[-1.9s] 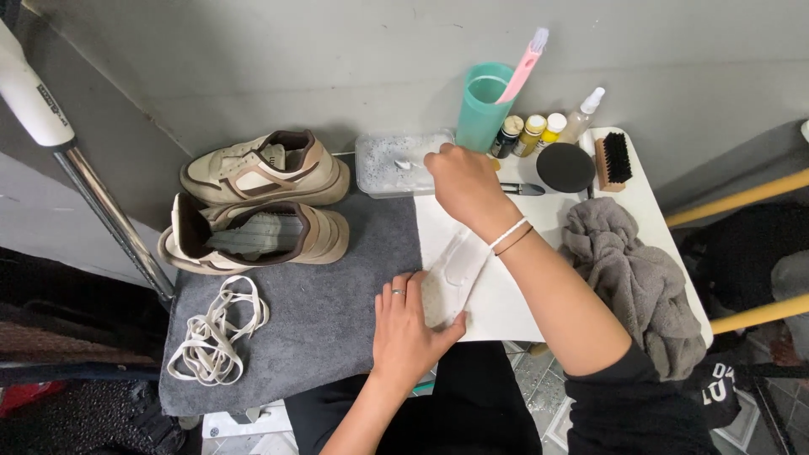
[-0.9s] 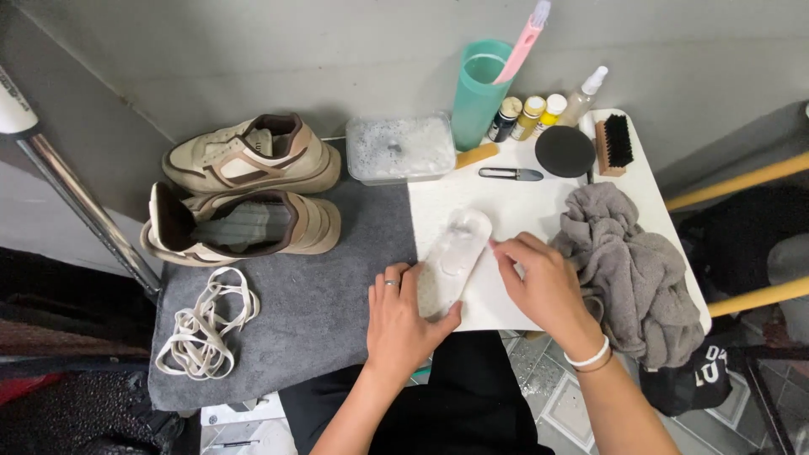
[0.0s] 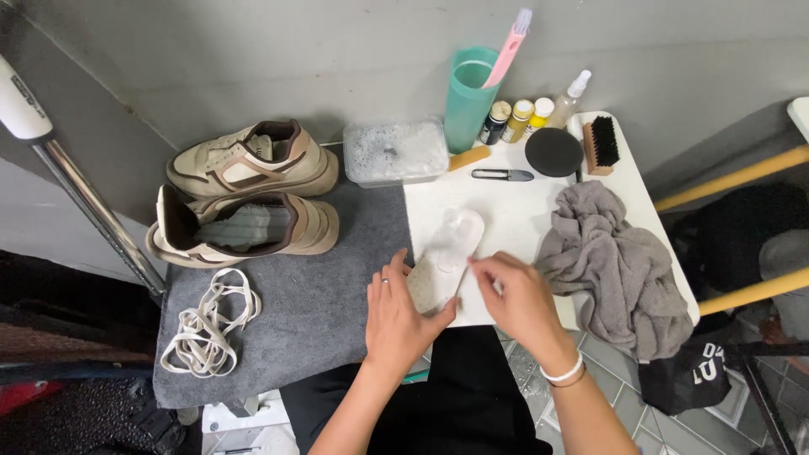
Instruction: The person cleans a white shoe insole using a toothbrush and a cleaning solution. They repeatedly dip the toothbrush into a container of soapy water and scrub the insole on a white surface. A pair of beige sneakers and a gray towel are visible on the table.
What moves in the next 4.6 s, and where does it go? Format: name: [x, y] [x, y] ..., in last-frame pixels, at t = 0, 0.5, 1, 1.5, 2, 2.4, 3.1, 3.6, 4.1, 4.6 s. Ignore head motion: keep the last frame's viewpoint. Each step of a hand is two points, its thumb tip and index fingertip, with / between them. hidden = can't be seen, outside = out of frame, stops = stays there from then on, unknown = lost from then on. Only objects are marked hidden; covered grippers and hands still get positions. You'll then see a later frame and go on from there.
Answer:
white toothbrush: [470, 260] [459, 277] [480, 275] [498, 263] [496, 262] [499, 257] [503, 230] [491, 225] [485, 233] [496, 235]
left hand: [450, 305]/[405, 251] [452, 311]/[397, 255] [447, 310]/[397, 252] [451, 306]/[403, 251] [456, 299]/[414, 263] stops
right hand: [480, 274]/[466, 275] [468, 290]/[453, 288] [487, 295]/[473, 291] [512, 282]/[497, 280] [505, 278]/[493, 269] [506, 271]/[496, 270] [512, 242]/[503, 241] [501, 237]/[492, 236] [493, 243]/[482, 236] [505, 244]/[498, 248]

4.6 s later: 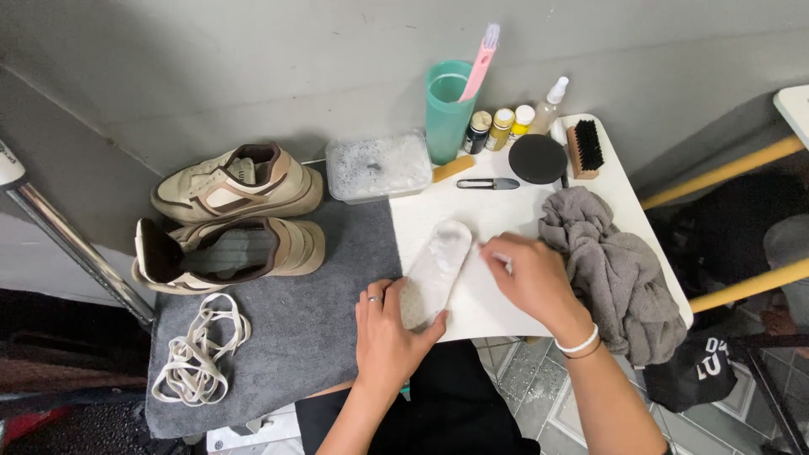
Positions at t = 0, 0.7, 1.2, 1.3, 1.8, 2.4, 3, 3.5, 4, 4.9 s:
white toothbrush: [480, 248] [495, 248] [482, 268] [494, 253] [493, 252] [476, 274] [484, 249] [467, 265] [471, 265] [449, 273]
left hand: [442, 314]/[404, 283] [441, 313]/[402, 282] [442, 313]/[404, 283] [441, 314]/[402, 284] [443, 313]/[402, 284] [442, 314]/[401, 284] [441, 315]/[402, 284] [442, 312]/[401, 283] [441, 314]/[400, 284] [437, 319]/[379, 274]
right hand: [489, 256]/[483, 261] [503, 259]/[499, 263] [492, 280]/[492, 288] [503, 265]/[494, 267] [501, 264]/[497, 263] [486, 291]/[476, 282] [490, 263]/[486, 264] [478, 279]/[469, 274] [475, 283]/[473, 292] [456, 278]/[441, 277]

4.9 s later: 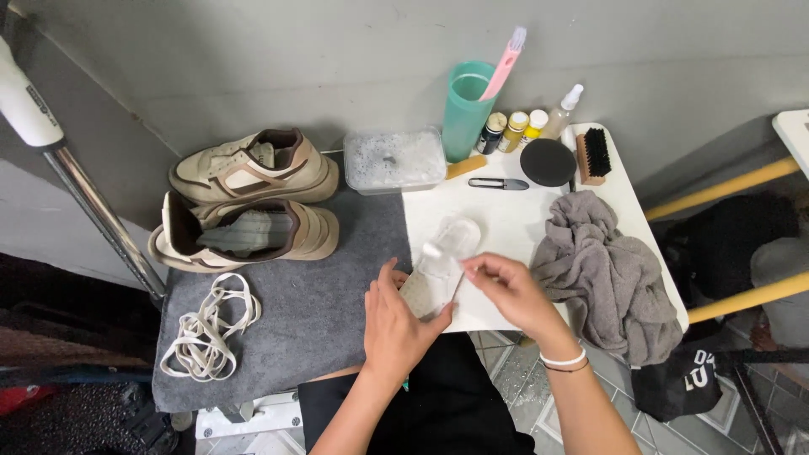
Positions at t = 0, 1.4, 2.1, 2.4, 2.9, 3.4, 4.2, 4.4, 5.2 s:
white toothbrush: [463, 264] [394, 197] [405, 199] [401, 213] [470, 230] [478, 250] [483, 274] [475, 288] [463, 292]
left hand: [446, 310]/[393, 262] [450, 305]/[399, 264] [451, 305]/[401, 266] [446, 307]/[401, 267] [448, 308]/[404, 270] [451, 307]/[408, 272] [449, 307]/[407, 276] [450, 306]/[407, 277] [449, 307]/[401, 269]
right hand: [469, 269]/[454, 268] [400, 207]/[399, 213] [404, 208]/[405, 199] [400, 218]/[409, 227] [473, 240]/[469, 230] [489, 264]/[478, 264] [493, 287]/[488, 297] [484, 303]/[478, 313] [474, 307]/[465, 310]

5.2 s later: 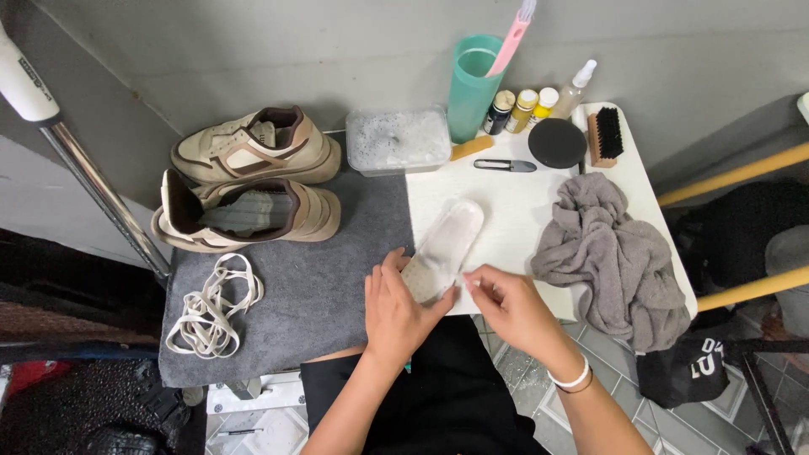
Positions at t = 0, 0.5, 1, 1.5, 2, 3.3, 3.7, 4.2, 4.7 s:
white toothbrush: [464, 276] [466, 264] [482, 270] [459, 193] [427, 192] [453, 197] [494, 237] [506, 231] [499, 231]
right hand: [475, 291]/[466, 294] [476, 281]/[465, 280] [494, 292]/[479, 288] [468, 203]/[457, 188] [436, 207]/[437, 205] [464, 206]/[451, 198] [504, 250]/[495, 245] [516, 244]/[506, 239] [511, 244]/[499, 239]

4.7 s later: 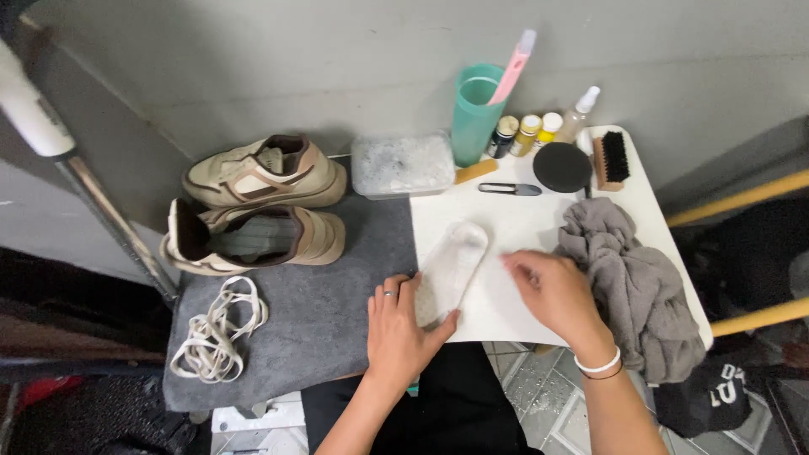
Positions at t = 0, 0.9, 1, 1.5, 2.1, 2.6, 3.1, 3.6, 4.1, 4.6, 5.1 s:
white toothbrush: [502, 257] [503, 259] [507, 252] [498, 261] [499, 262] [496, 264] [498, 256] [499, 254] [493, 245] stops
right hand: [514, 269]/[502, 264] [511, 271]/[503, 273] [516, 266]/[506, 257] [504, 275]/[497, 269] [504, 275]/[503, 277] [500, 275]/[501, 281] [502, 268]/[500, 272] [506, 265]/[499, 262] [499, 256]/[494, 253] [497, 252]/[492, 249] [492, 258]/[485, 253]

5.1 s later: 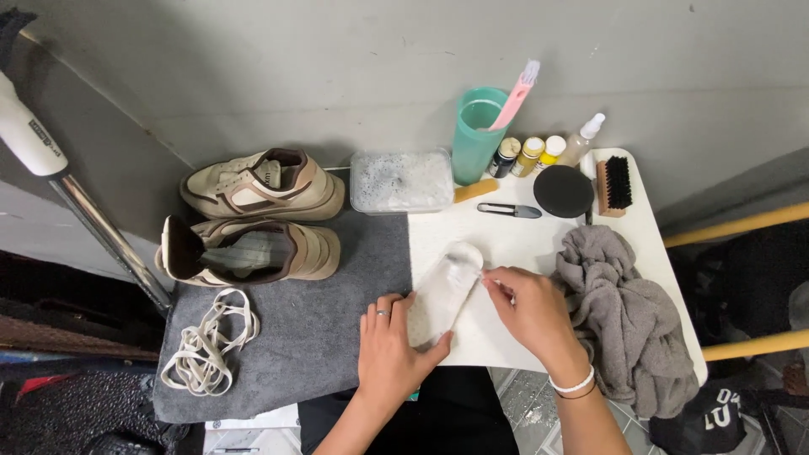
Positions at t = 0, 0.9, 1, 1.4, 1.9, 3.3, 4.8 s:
white toothbrush: [485, 273] [495, 267] [488, 277] [490, 275] [497, 268] [502, 279] [511, 275]
right hand: [488, 285]/[481, 279] [500, 279]/[500, 278] [491, 285]/[495, 291] [493, 285]/[496, 287] [501, 278]/[505, 280] [505, 292]/[507, 299] [515, 287]/[513, 284]

